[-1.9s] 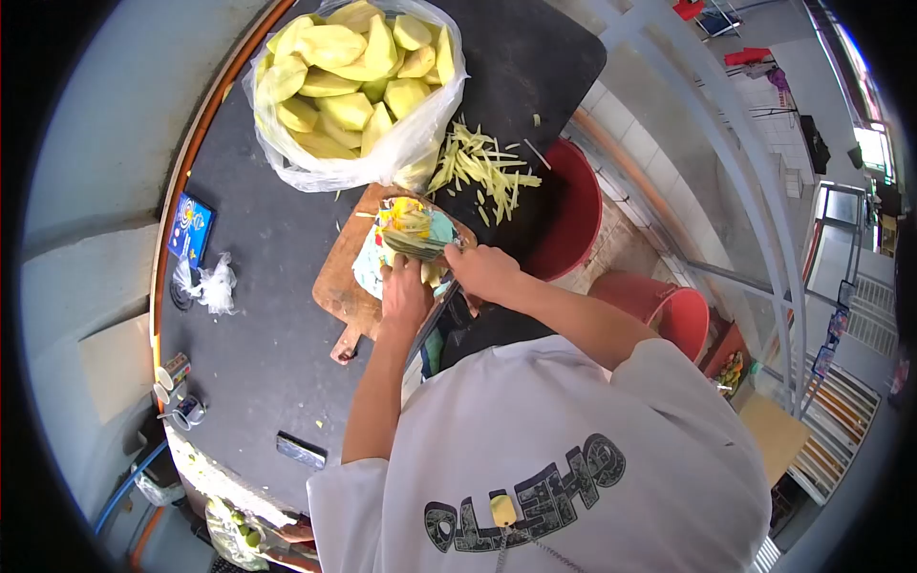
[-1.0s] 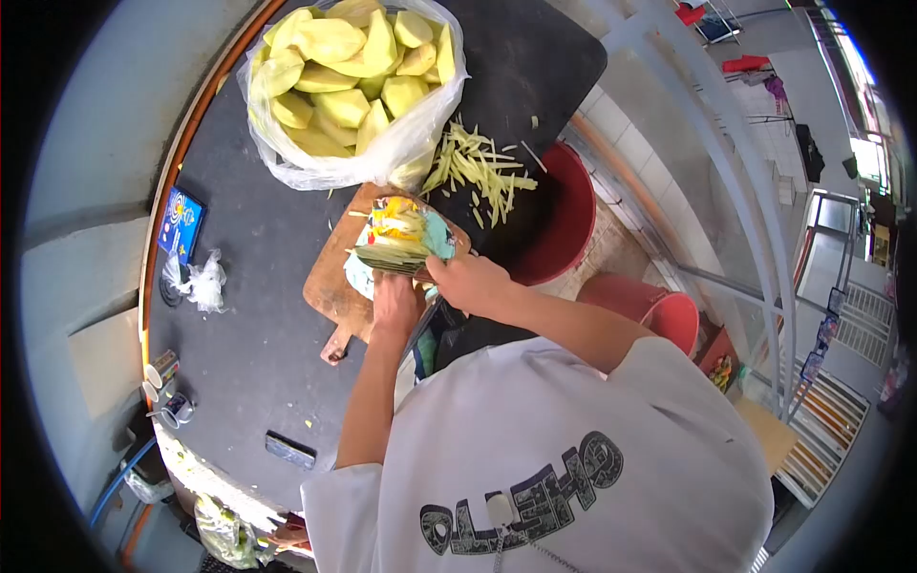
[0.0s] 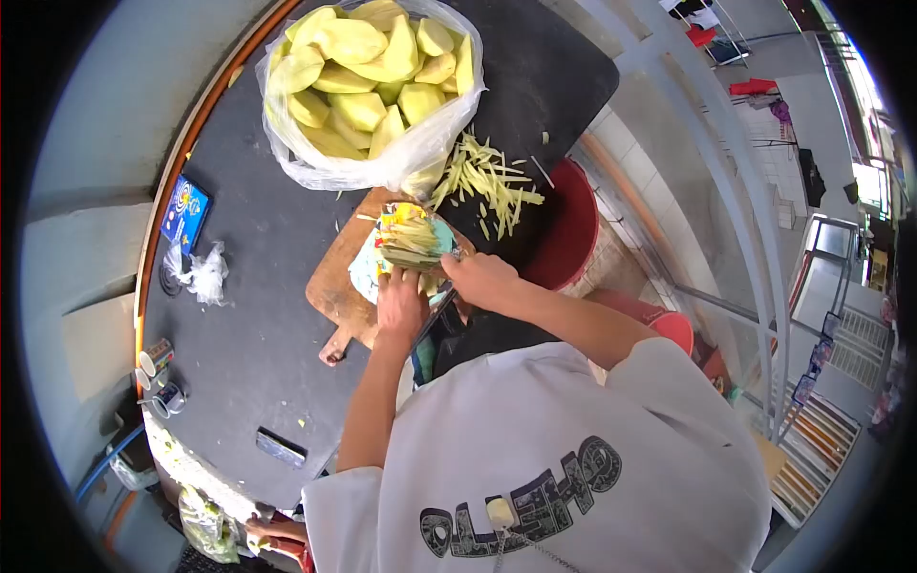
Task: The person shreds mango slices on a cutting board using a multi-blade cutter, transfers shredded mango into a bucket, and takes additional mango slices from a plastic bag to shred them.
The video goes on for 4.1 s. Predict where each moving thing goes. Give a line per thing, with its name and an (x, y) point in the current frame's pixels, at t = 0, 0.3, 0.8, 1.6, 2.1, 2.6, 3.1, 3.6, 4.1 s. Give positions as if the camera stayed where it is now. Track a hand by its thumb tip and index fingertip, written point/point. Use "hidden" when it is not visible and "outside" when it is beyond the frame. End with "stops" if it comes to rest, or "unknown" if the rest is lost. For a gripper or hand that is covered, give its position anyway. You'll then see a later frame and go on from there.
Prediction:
multi-blade cutter: (414, 258) (412, 260) (416, 260) (420, 269) (409, 273) (410, 271) (415, 269) (417, 279) (416, 281)
left hand: (415, 291)/(413, 266) (419, 299)/(415, 273) (421, 298)/(416, 278) (421, 298)/(416, 282) (419, 295)/(415, 280) (419, 292)/(412, 281) (420, 295)/(415, 282) (420, 295)/(415, 288) (419, 296)/(415, 291)
right hand: (456, 271)/(456, 261) (457, 278)/(456, 269) (460, 278)/(461, 268) (464, 287)/(462, 271) (460, 291)/(460, 275) (458, 291)/(457, 278) (459, 284)/(457, 272) (464, 300)/(460, 283) (465, 303)/(463, 286)

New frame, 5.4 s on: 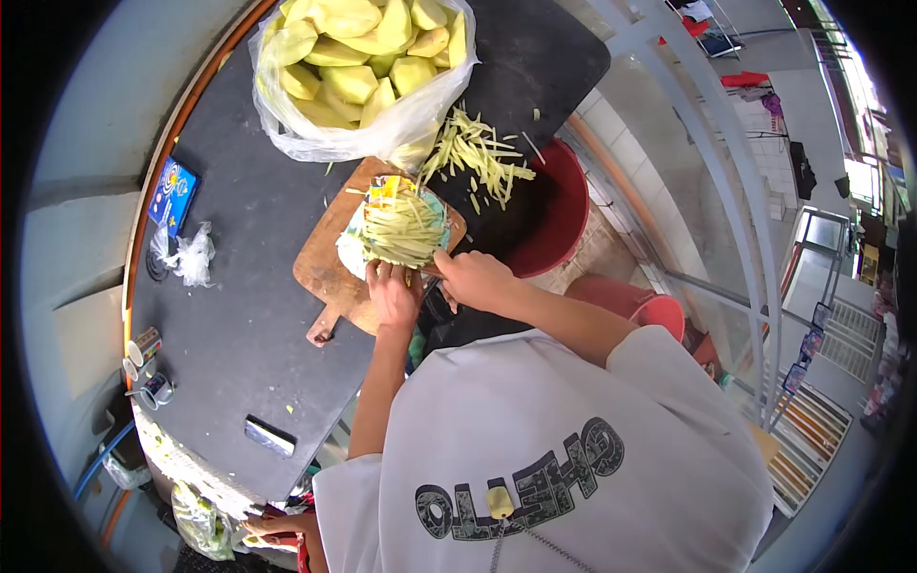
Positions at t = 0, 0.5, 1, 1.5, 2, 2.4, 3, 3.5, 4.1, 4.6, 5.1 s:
multi-blade cutter: (404, 256) (406, 256) (411, 261) (411, 255) (410, 266) (408, 263) (407, 267) (408, 275) stops
left hand: (415, 269)/(407, 257) (413, 272)/(409, 262) (411, 272)/(407, 261) (413, 272)/(405, 261) (410, 272)/(404, 261) (411, 275)/(405, 267) (408, 280)/(404, 270) (408, 282)/(403, 273) (404, 282)/(401, 272) (400, 285)/(398, 273) (392, 285)/(393, 273)
right hand: (449, 280)/(449, 264) (449, 276)/(449, 263) (454, 283)/(454, 268) (448, 279)/(451, 263) (451, 290)/(453, 274) (446, 287)/(448, 272) (445, 295)/(448, 278) stops

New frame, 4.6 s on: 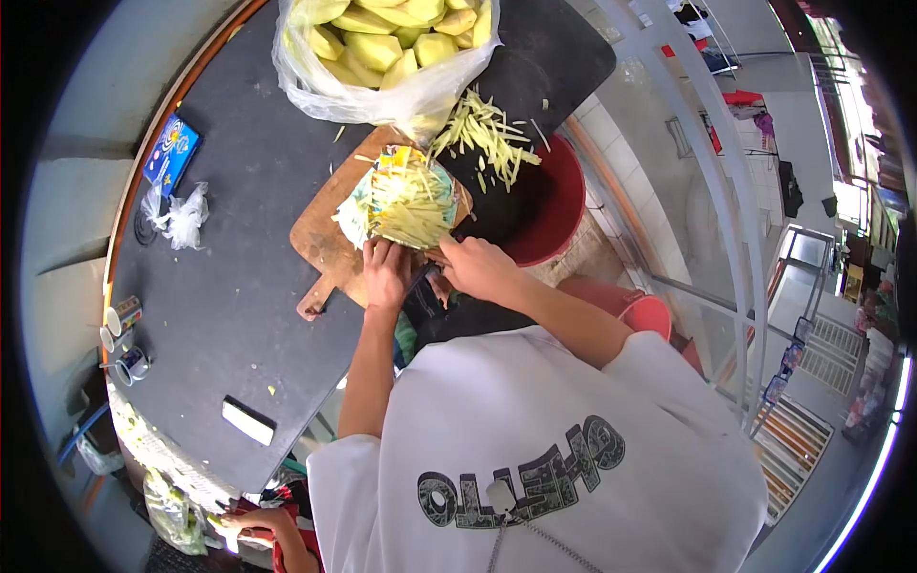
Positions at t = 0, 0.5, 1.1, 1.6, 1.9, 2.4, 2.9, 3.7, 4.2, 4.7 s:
multi-blade cutter: (413, 245) (410, 244) (409, 243) (406, 240) (403, 239) (403, 235) (400, 239) (448, 202) (531, 207) (561, 224)
colorful cartoon-print cloth: (396, 199) (396, 199) (396, 199) (396, 199) (396, 199) (396, 199) (396, 199) (396, 203) (406, 192) (485, 131)
batch of thin mango slices and shreds: (407, 205) (406, 207) (407, 206) (408, 203) (406, 202) (407, 200) (404, 203) (405, 209) (416, 203) (529, 168)
left hand: (403, 255)/(402, 243) (395, 256)/(397, 243) (393, 259)/(393, 243) (388, 252)/(391, 239) (387, 250)/(390, 239) (387, 249)/(389, 238) (389, 254)/(391, 240) (359, 234)/(340, 222) (394, 216)/(381, 201) (516, 170)/(501, 140)
right hand: (450, 270)/(454, 257) (447, 267)/(451, 252) (442, 268)/(447, 254) (436, 266)/(442, 255) (433, 264)/(439, 255) (431, 263)/(438, 255) (432, 264)/(436, 257) (477, 242)/(485, 234) (531, 242)/(539, 244) (556, 253)/(561, 256)

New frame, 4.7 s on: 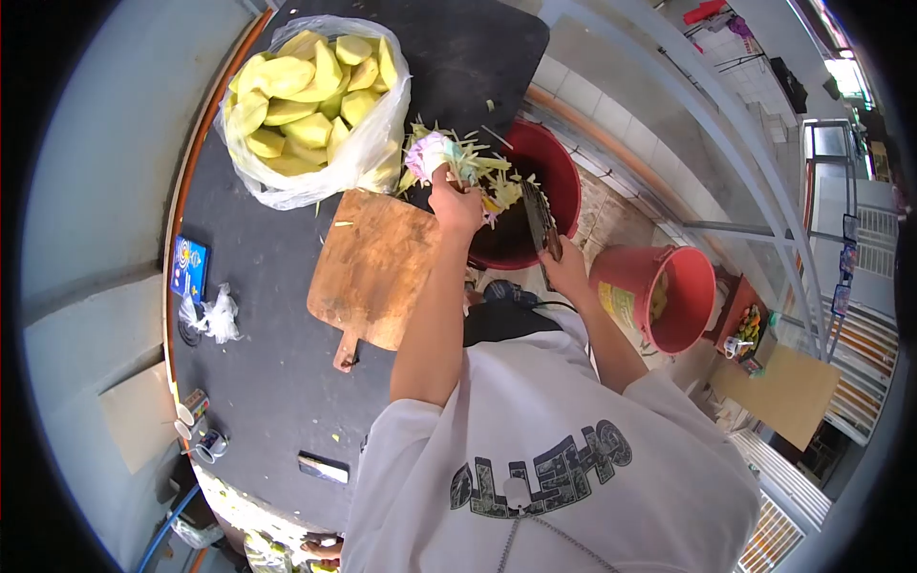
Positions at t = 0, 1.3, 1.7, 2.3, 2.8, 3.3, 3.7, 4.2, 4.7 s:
multi-blade cutter: (540, 219) (429, 134) (424, 131) (489, 140) (551, 176) (563, 182) (552, 191) (552, 205) (576, 237)
colorful cartoon-print cloth: (438, 158) (349, 265) (368, 277) (371, 271) (388, 238) (417, 213) (409, 244) stops
loose pile of mango shreds: (474, 162) (467, 161) (468, 162) (489, 193) hidden hidden hidden hidden hidden
left hand: (471, 187)/(449, 164) (336, 286)/(313, 257) (350, 295)/(330, 266) (357, 283)/(344, 255) (373, 258)/(356, 226) (402, 216)/(385, 188) (371, 312)/(362, 307) (520, 245)/(543, 202) (526, 223)/(562, 196)
right hand: (543, 249)/(551, 249) (425, 140)/(427, 155) (415, 136)/(417, 152) (486, 151)/(488, 156) (553, 185)/(561, 190) (557, 204)/(564, 210) (549, 216)/(557, 217) (558, 241)/(563, 224) (579, 272)/(581, 252)

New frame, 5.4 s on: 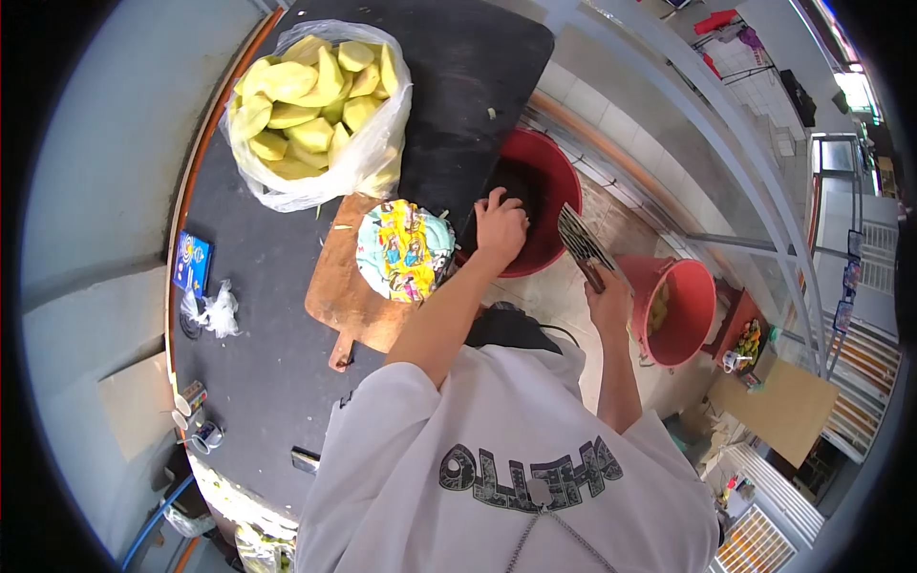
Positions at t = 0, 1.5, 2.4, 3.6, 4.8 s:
multi-blade cutter: (583, 245) (524, 210) (425, 261) (403, 271) (411, 276)
colorful cartoon-print cloth: (405, 251) (379, 256) (401, 255) stops
peeled mango piece: (355, 56) (355, 56) (355, 56) (334, 111) (370, 254)
left hand: (522, 225)/(523, 220) (350, 279)/(346, 272) (307, 143)/(310, 118) (305, 123)/(316, 103) (341, 247)/(366, 240)
right hand: (588, 284)/(594, 266) (533, 240)/(538, 240) (439, 278)/(452, 272) (417, 298)/(429, 283) (422, 305)/(435, 293)

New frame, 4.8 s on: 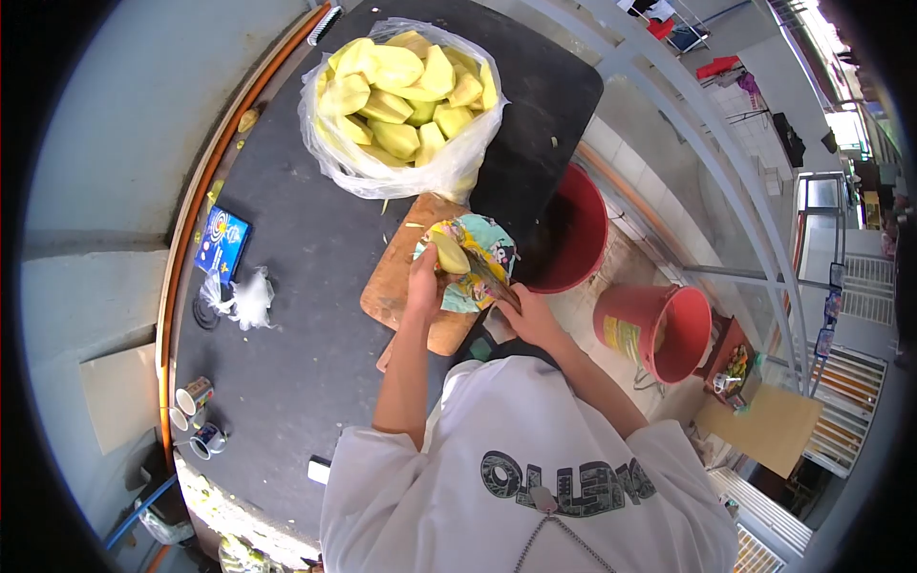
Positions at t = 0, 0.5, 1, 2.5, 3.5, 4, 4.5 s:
peeled mango piece: (450, 254) (464, 266) (469, 266) (473, 259) stops
left hand: (426, 242)/(447, 239) (465, 276)/(453, 265) (473, 276)/(461, 256) (471, 272)/(457, 251) stops

